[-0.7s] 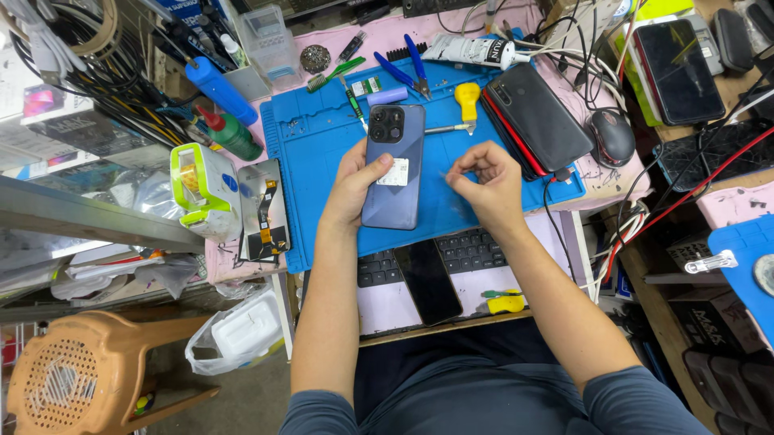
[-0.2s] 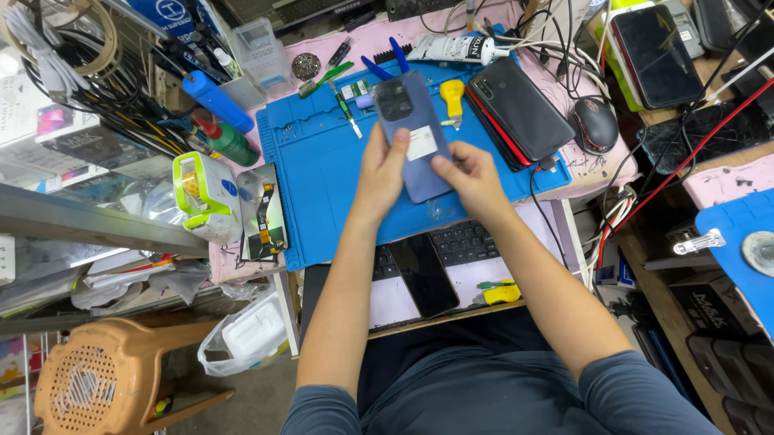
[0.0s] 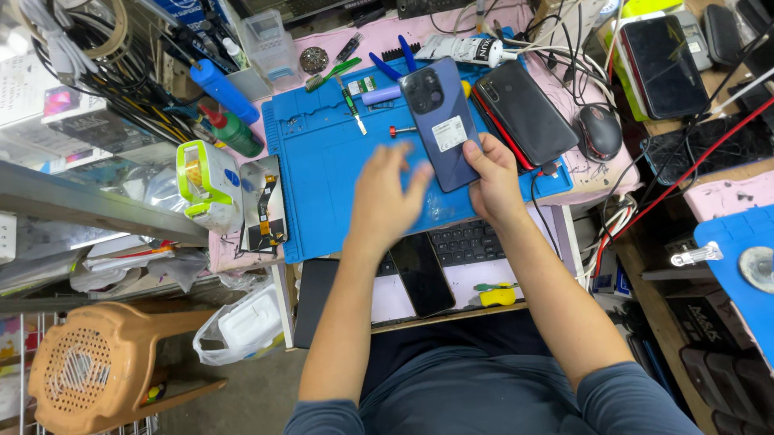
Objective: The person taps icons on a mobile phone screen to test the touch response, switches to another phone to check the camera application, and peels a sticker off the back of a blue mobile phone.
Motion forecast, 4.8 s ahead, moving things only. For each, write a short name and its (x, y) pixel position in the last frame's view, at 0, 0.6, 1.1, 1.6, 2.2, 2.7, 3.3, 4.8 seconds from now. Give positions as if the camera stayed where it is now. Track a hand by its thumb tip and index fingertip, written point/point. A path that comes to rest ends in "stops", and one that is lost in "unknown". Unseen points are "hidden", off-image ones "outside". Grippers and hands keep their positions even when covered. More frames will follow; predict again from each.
blue smartphone with white label: (441, 124) (439, 145) (446, 140) (431, 147) (427, 153) (427, 151) (430, 146) (422, 149)
left hand: (429, 173)/(415, 155) (283, 288)/(289, 280) (257, 320)/(251, 304) (272, 240)/(272, 221) (390, 122)/(395, 100) (389, 114)/(391, 101) (397, 109)/(392, 92) (372, 95)/(367, 122)
right hand: (470, 142)/(464, 143) (440, 176)/(452, 151) (450, 172)/(459, 144) (440, 176)/(448, 149) (437, 178)/(441, 152) (435, 178)/(439, 152) (439, 174)/(443, 147) (435, 163)/(439, 151)

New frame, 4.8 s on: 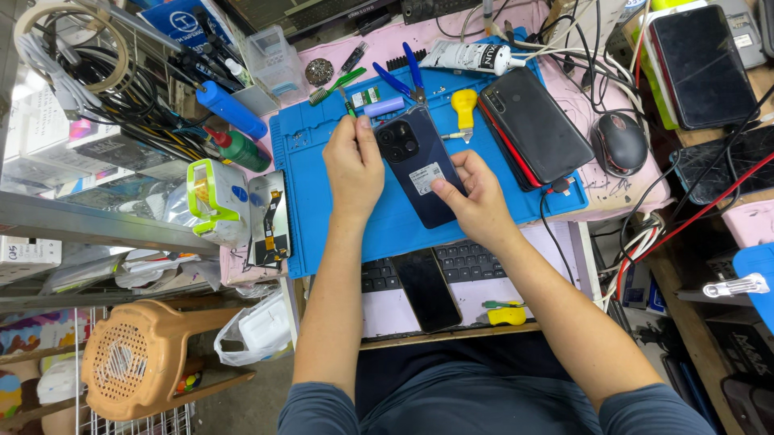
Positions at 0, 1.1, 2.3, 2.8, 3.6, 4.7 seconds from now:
blue smartphone with white label: (421, 168) (420, 167) (436, 183) (420, 187) (410, 196) (411, 200)
left hand: (364, 117)/(361, 143) (367, 110)/(368, 128) (250, 322)/(255, 323) (263, 319)/(262, 322) (356, 146)/(361, 132) (369, 150)/(372, 154)
right hand: (434, 182)/(439, 169) (434, 181)/(437, 166) (445, 193)/(451, 177) (431, 197)/(435, 183) (422, 201)/(419, 187) (429, 199)/(420, 180)

